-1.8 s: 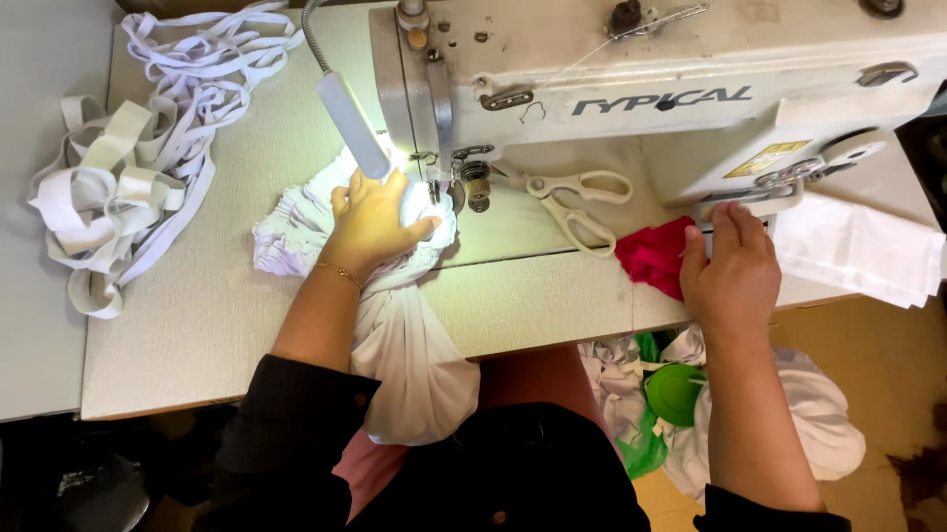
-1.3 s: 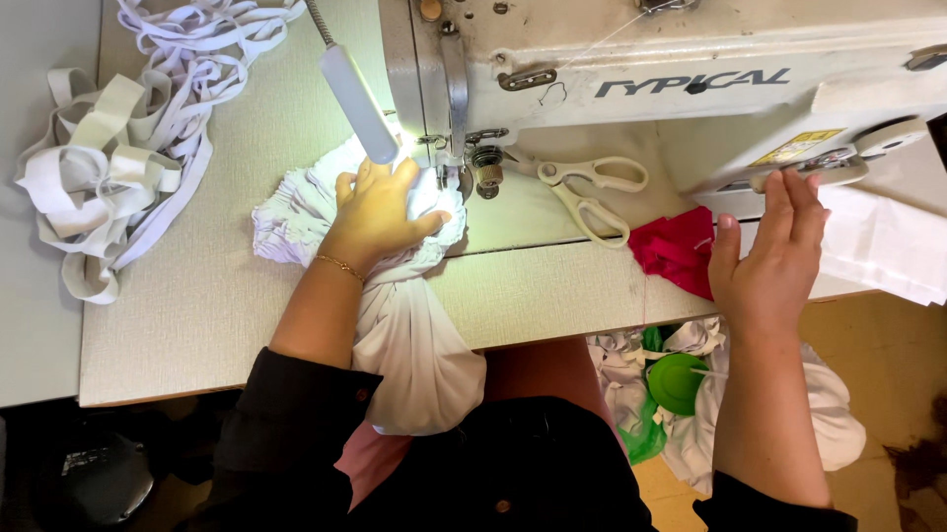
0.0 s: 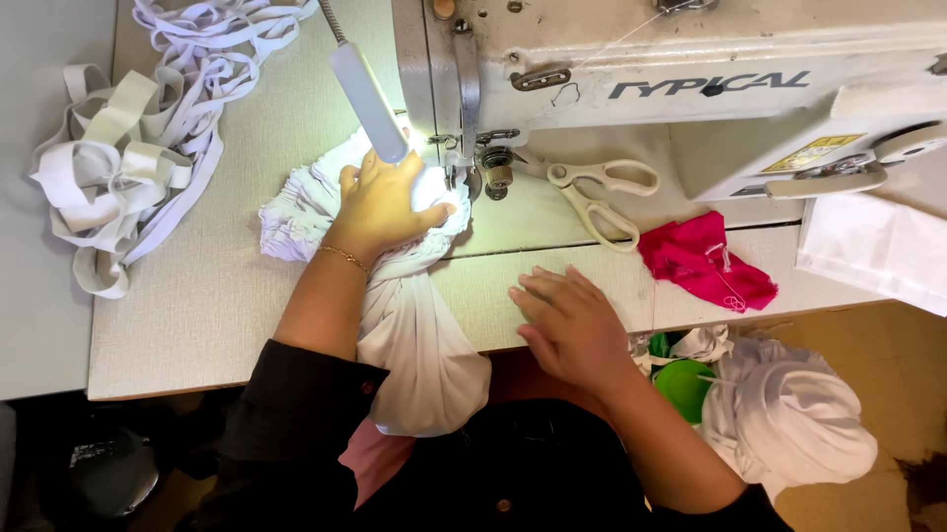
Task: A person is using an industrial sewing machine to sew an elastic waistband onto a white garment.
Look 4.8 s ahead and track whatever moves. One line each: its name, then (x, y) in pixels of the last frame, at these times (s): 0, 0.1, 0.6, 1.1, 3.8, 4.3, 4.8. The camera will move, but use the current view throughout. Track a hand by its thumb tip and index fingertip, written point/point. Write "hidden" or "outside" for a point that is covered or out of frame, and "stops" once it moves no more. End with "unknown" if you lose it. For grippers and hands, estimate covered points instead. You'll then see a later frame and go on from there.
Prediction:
white garment with elastic waistband: (397, 293) (395, 292) (399, 288) (396, 285) (401, 291) (399, 299) (372, 325)
left hand: (445, 210)/(421, 178) (445, 209)/(422, 176) (445, 209)/(427, 174) (447, 206)/(430, 169) (433, 201)/(431, 183) (417, 206)/(427, 197) (339, 246)/(403, 248)
right hand: (514, 328)/(511, 292) (510, 322)/(510, 288) (599, 274)/(601, 250) outside unknown

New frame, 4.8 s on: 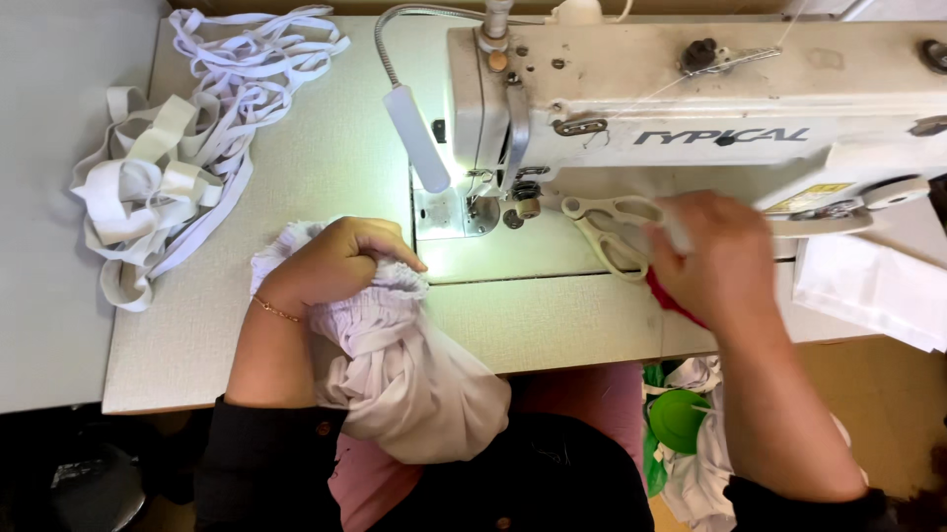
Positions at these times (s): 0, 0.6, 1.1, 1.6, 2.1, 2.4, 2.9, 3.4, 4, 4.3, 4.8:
white garment with elastic waistband: (388, 343) (381, 351) (381, 342) (379, 341) (379, 341) (379, 341) (382, 347) (371, 355) (374, 357) stops
cream-handled scissors: (598, 220) (607, 284) (527, 288) (534, 283) (535, 276) (524, 279) (566, 281) (529, 367) (496, 353) (481, 338) (521, 351)
left hand: (358, 266)/(420, 269) (428, 248)/(417, 252) (437, 243)/(421, 256) (437, 248)/(424, 262) (437, 249)/(423, 263) (437, 252)/(423, 266) (392, 298)/(443, 254) (348, 294)/(328, 325) (368, 333)/(369, 306) (395, 325)/(397, 316) (372, 306)/(368, 319)
right hand: (685, 220)/(680, 202) (638, 318)/(624, 265) (570, 313)/(544, 282) (581, 303)/(549, 272) (586, 288)/(548, 264) (575, 287)/(534, 266) (605, 303)/(571, 269) (559, 410)/(525, 350) (519, 401)/(497, 334) (506, 385)/(487, 318) (557, 387)/(524, 332)

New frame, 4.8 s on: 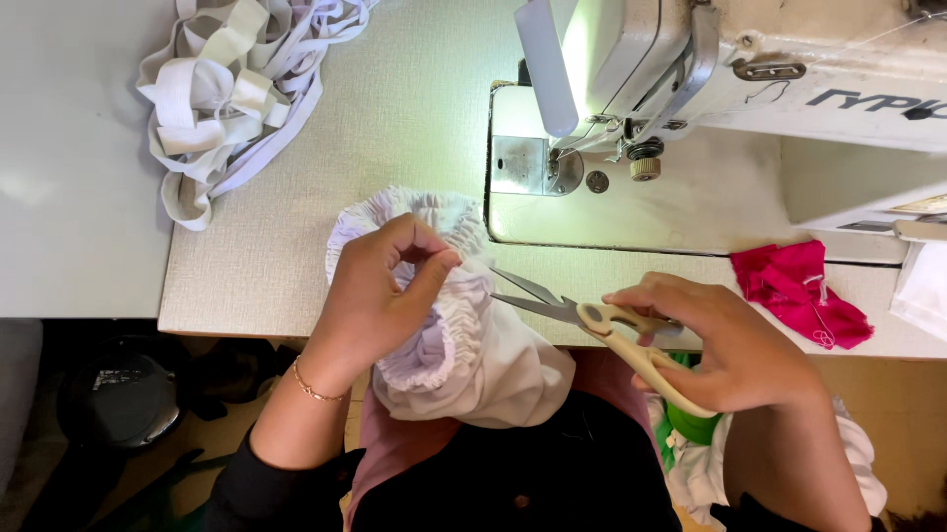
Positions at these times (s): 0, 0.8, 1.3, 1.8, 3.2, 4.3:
cream-handled scissors: (613, 328) (605, 330) (607, 321) (607, 320) (603, 310) (637, 236)
left hand: (452, 257)/(445, 271) (462, 257)/(457, 270) (485, 264)/(478, 272) (488, 267)/(475, 283) (472, 254)/(462, 269) (475, 283)/(473, 264)
right hand: (633, 370)/(603, 307) (624, 372)/(595, 315) (654, 351)/(616, 304) (647, 344)/(608, 311) (644, 331)/(600, 300) (510, 308)/(494, 308)

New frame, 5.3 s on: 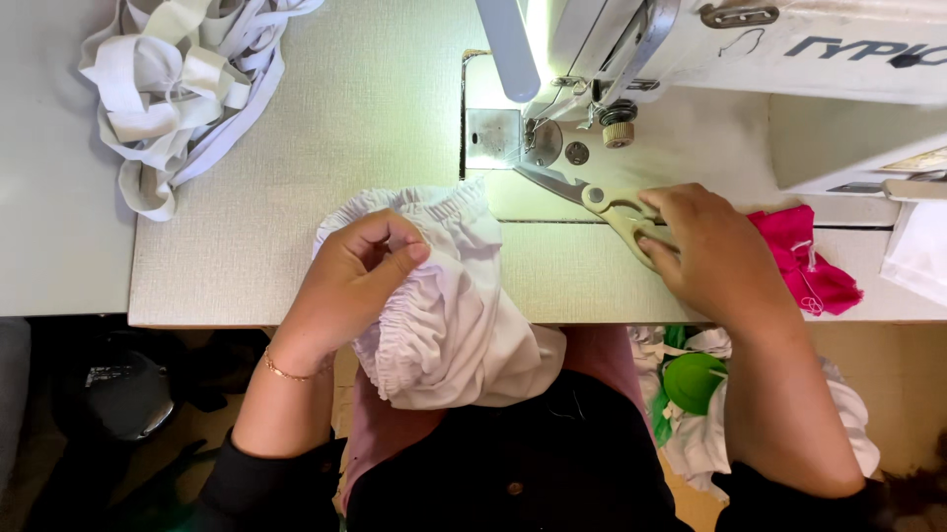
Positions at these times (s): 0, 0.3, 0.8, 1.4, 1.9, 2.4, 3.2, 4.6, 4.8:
white garment with elastic waistband: (444, 301) (443, 305) (443, 307) (450, 310) (474, 309) (573, 322) (549, 360) (517, 285) (525, 282)
cream-handled scissors: (616, 208) (624, 254) (568, 282) (629, 247) (705, 181) stops
left hand: (423, 246)/(421, 261) (430, 229)/(425, 257) (432, 248)/(442, 267) (422, 236)/(425, 257) (433, 208)/(497, 183) (444, 292)/(422, 309) (549, 307)/(479, 332) (433, 215)/(420, 190) (481, 217)/(486, 170)
right hand: (647, 242)/(642, 194) (654, 284)/(621, 222) (592, 300)/(548, 265) (661, 285)/(623, 233) (489, 346)/(470, 328) (759, 288)/(742, 278) (577, 357)/(573, 266) (598, 203)/(614, 205) (588, 184)/(604, 180)

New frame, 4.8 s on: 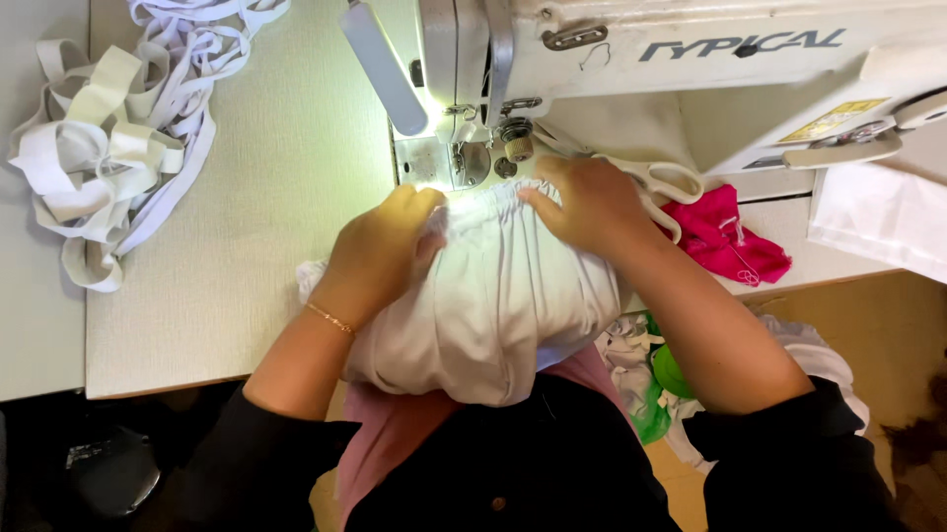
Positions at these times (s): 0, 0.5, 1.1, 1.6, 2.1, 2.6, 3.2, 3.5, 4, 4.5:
white garment with elastic waistband: (481, 296) (470, 286) (471, 288) (467, 285) (468, 281) (465, 275) (469, 266) (468, 263) (449, 269) (449, 269)
left hand: (429, 239)/(426, 195) (427, 224)/(457, 188) (415, 239)/(448, 192) (411, 212)/(414, 154) (421, 212)/(445, 189) (420, 203)/(442, 182) (417, 192)/(437, 169) (405, 217)/(420, 189) (290, 282)/(289, 268) (198, 271)/(193, 263)
right hand: (526, 194)/(541, 188) (524, 204)/(480, 185) (524, 211)/(464, 183) (528, 212)/(473, 169) (521, 197)/(474, 187) (520, 182)/(473, 172) (525, 176)/(470, 155) (534, 206)/(506, 177) (503, 294)/(503, 290) (244, 248)/(194, 229)

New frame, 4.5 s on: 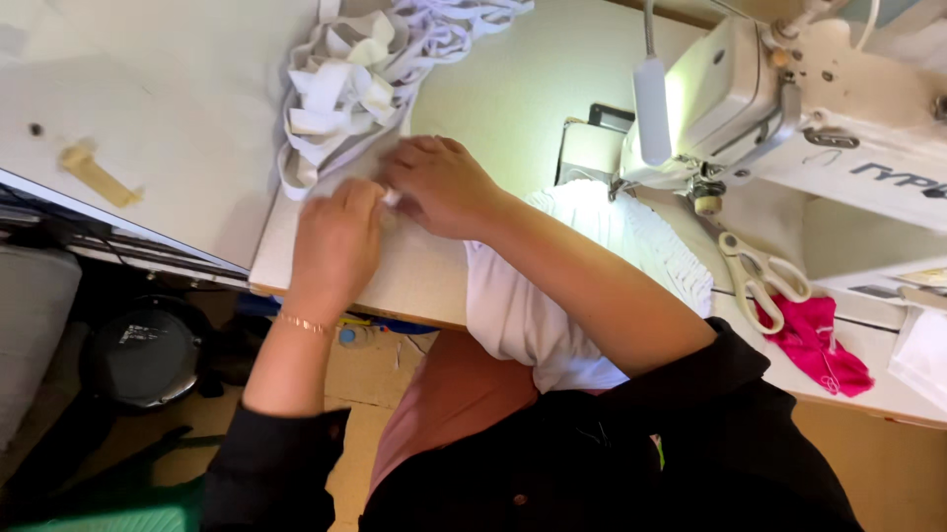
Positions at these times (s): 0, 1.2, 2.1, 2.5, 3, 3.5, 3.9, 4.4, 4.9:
cream-handled scissors: (747, 263) (747, 263) (747, 263) (747, 263) (757, 265) (514, 272) (481, 261) stops
narrow white drawstring: hidden (499, 234) (462, 164) (452, 203) (466, 200) (420, 189) (400, 191) (406, 189) (407, 187)
tangle of narrow white strings: (456, 27) (463, 43) (477, 91) stops
left hand: (374, 205)/(372, 197) (441, 65)/(447, 53) (378, 139)/(365, 94) (435, 200)/(426, 172) (423, 172)/(430, 179) (392, 191)/(401, 197) stops
right hand: (410, 199)/(382, 170) (546, 306)/(561, 313) (527, 139)/(519, 154) (625, 228)/(624, 214) (791, 314)/(788, 258) (526, 303)/(529, 321) (485, 290)/(483, 294) (486, 290)/(482, 284) (488, 287)/(484, 283)

